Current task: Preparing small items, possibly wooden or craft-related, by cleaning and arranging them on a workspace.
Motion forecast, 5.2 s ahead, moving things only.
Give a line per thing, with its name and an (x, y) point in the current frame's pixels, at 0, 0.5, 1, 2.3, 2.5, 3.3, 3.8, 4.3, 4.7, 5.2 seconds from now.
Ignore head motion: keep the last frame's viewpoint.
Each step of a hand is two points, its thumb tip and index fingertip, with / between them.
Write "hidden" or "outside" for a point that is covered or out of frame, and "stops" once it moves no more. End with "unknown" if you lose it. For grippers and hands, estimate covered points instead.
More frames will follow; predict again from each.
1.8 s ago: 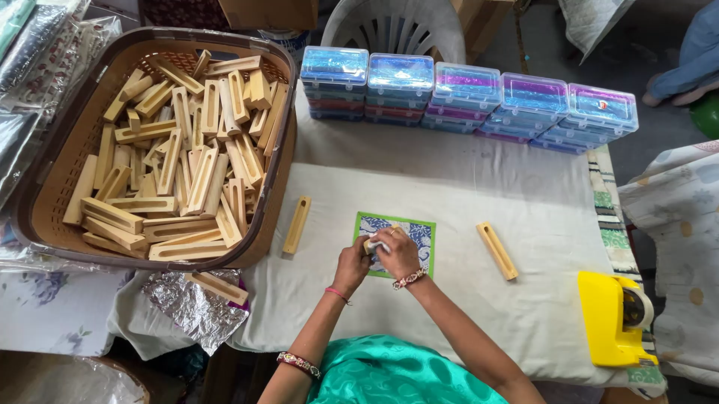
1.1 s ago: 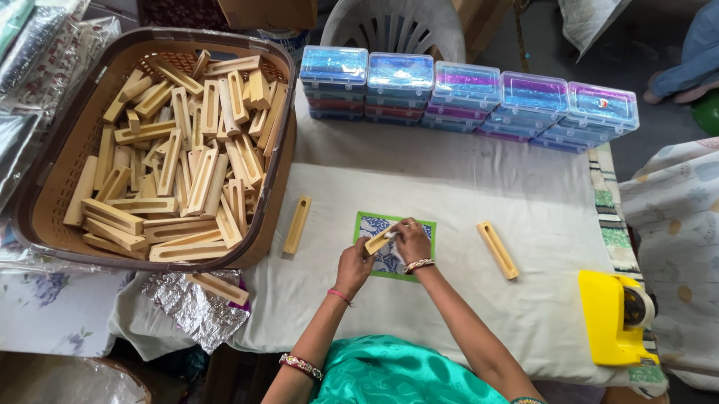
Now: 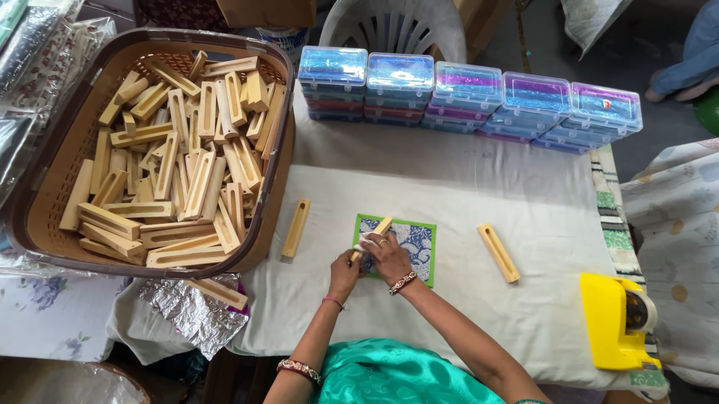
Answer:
white wiping cloth: (366, 239) (387, 236) (372, 258) (384, 234) (382, 227) (379, 229) (365, 251) (365, 261) (364, 242) (380, 224)
left hand: (361, 254)/(361, 253) (359, 253)/(368, 261) (361, 259)/(368, 264) (351, 251)/(360, 277) (347, 249)/(359, 275) stops
right hand: (376, 252)/(362, 245) (392, 228)/(384, 218) (381, 273)/(366, 257) (386, 225)/(377, 214) (386, 230)/(382, 217) (384, 223)/(380, 225) (368, 249)/(364, 246) (370, 263)/(365, 257) (372, 248)/(363, 242) (383, 233)/(377, 217)

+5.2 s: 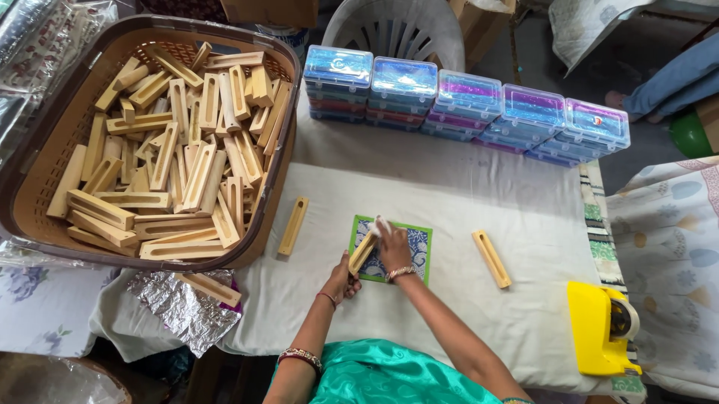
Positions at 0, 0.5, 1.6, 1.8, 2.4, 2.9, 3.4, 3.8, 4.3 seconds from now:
slotted wooden holder: (363, 251) (367, 246) (384, 237) (386, 237) (404, 257) (398, 265) (387, 256) (371, 254) (379, 255)
white wiping cloth: (380, 228) (365, 266) (395, 251) (384, 263) (417, 234) (413, 232) (400, 253) (389, 272) (409, 276)
left hand: (345, 250)/(355, 275) (349, 254)/(363, 275) (379, 248)/(379, 266) (383, 257)/(381, 271) (396, 266)/(395, 285) (395, 255)/(403, 264) (379, 245)/(392, 258) (368, 246)/(377, 252) (374, 246)/(385, 251)
right hand: (383, 237)/(377, 221) (378, 275)/(364, 260) (404, 261)/(399, 246) (398, 267)/(388, 255) (427, 226)/(416, 220) (417, 241)/(418, 228) (398, 270)/(393, 258) (390, 299)/(383, 290) (412, 281)/(406, 266)

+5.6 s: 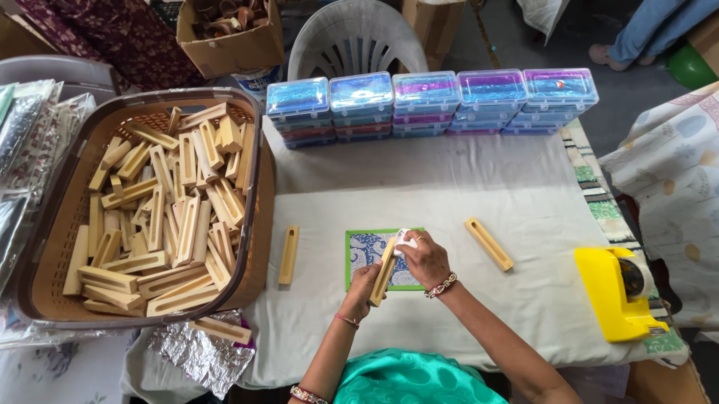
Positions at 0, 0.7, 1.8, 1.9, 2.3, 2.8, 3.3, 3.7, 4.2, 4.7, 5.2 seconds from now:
slotted wooden holder: (383, 275) (381, 256) (381, 279) (383, 271) (382, 271) (426, 271) (477, 225) (479, 229) (475, 224) (444, 222) (450, 221)
slotted wooden holder: (489, 244) (489, 244) (489, 244) (489, 244) (489, 244) (489, 244) (489, 244) (472, 237) (455, 231) (442, 226) (448, 227)
white wiping cloth: (403, 240) (378, 283) (390, 250) (381, 272) (420, 265) (416, 266) (432, 274) stops
left hand: (379, 260)/(387, 273) (373, 256)/(380, 266) (369, 256)/(389, 269) (364, 255)/(388, 268) (375, 260)/(387, 271) (388, 275)/(391, 291) (339, 279)/(350, 284) stops
right hand: (406, 252)/(398, 250) (382, 287)/(380, 282) (399, 260)/(389, 251) (394, 280)/(382, 269) (419, 271)/(419, 257) (427, 261)/(423, 260) (477, 234)/(483, 212) (477, 237)/(487, 220) (473, 234)/(482, 217) (447, 233)/(448, 209) (479, 230)/(488, 218)

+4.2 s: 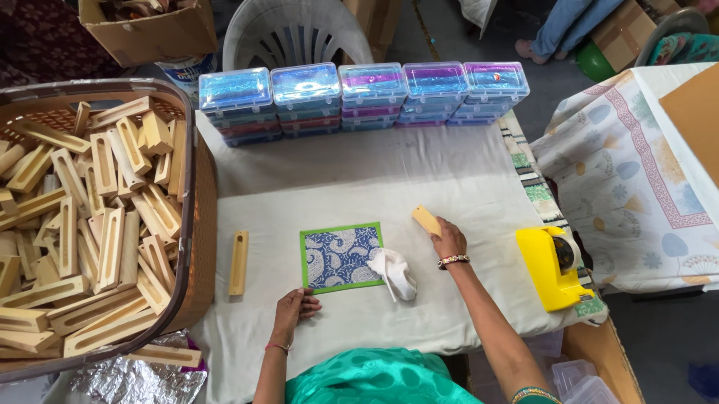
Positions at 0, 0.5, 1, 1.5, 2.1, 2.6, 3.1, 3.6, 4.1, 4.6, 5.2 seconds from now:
slotted wooden holder: (431, 223) (402, 223) (408, 221) (403, 222) (385, 206) (378, 205) (380, 207) (377, 212) (335, 251) stops
slotted wooden holder: (414, 232) (401, 228) (407, 228) (402, 227) (384, 210) (377, 210) (379, 212) (377, 217) (336, 256) stops
left hand: (300, 289)/(312, 292) (300, 290)/(312, 293) (301, 287)/(313, 291) (299, 289)/(311, 293) (299, 288)/(310, 292) (298, 288)/(310, 292) (298, 288)/(310, 293) (297, 290)/(309, 294) (299, 288)/(309, 292) (306, 256)/(304, 245) (304, 255)/(308, 248)
right hand: (431, 234)/(438, 216) (406, 234)/(406, 210) (436, 229)/(444, 217) (416, 237)/(416, 218) (398, 218)/(396, 201) (394, 218)/(390, 200) (395, 220)/(392, 201) (391, 225)/(390, 208) (356, 257)/(347, 236) (365, 257)/(364, 239) (364, 255)/(361, 239)

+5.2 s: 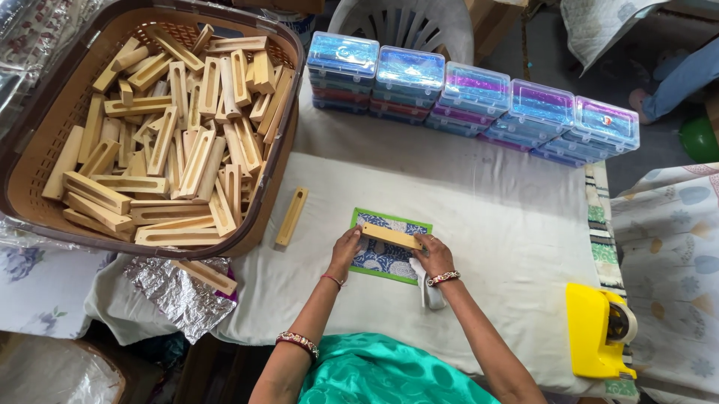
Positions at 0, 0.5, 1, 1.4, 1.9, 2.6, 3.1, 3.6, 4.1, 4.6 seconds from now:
slotted wooden holder: (389, 240) (389, 240) (390, 246) (388, 248) (384, 253) (372, 247) stops
slotted wooden holder: (207, 276) (207, 276) (207, 276) (207, 276) (207, 276) (207, 276) (207, 276) (198, 298) (206, 185) (206, 185)
white wiping cloth: (428, 285) (428, 285) (428, 285) (428, 285) (428, 285) (450, 277) (443, 284) stops
silver and purple foil sheet: (182, 294) (182, 294) (182, 294) (182, 294) (182, 294) (178, 284) (181, 277) (196, 273) (207, 283) (233, 283)
left hand: (357, 231)/(361, 226) (363, 235)/(359, 227) (364, 236)/(358, 232) (366, 236)/(359, 233) (362, 240)/(354, 236) (199, 302)/(178, 301) (199, 291)/(163, 296) (197, 303)/(171, 294) (198, 300)/(184, 292) (248, 285)/(243, 268)
right hand: (413, 251)/(415, 235) (411, 250)/(413, 235) (411, 254)/(413, 237) (412, 254)/(412, 235) (412, 256)/(415, 231) (447, 286)/(463, 258) (243, 288)/(233, 273) (221, 297)/(219, 289) (226, 248)/(224, 222) (272, 315)/(260, 266)

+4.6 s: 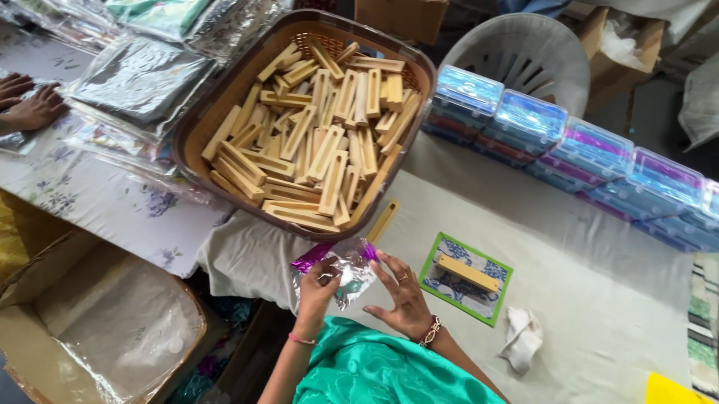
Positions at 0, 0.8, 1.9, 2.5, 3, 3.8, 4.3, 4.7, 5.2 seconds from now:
slotted wooden holder: (467, 272) (467, 272) (467, 272) (467, 272) (467, 272) (467, 272) (477, 272) (465, 271) (522, 327)
slotted wooden holder: (465, 278) (465, 278) hidden hidden hidden hidden (467, 278) (457, 277) (506, 329)
silver and purple foil sheet: (339, 272) (465, 315) (437, 296) (435, 290) (454, 309) (443, 290) (392, 284) (400, 295) (460, 286)
left hand: (340, 278)/(337, 260) (418, 288)/(413, 269) (417, 272)/(417, 278) (408, 270)/(407, 270) (465, 316)/(458, 267) (428, 278)/(431, 273) (377, 274)/(378, 267) (388, 272)/(389, 263) (446, 271)/(448, 267)
right hand: (366, 312)/(371, 263) (473, 284)/(468, 279) (482, 278)/(473, 274) (479, 285)/(478, 274) (472, 277)/(469, 267) (468, 287)/(475, 278) (472, 292)/(483, 277) (466, 286)/(468, 268) (505, 343)/(522, 333)

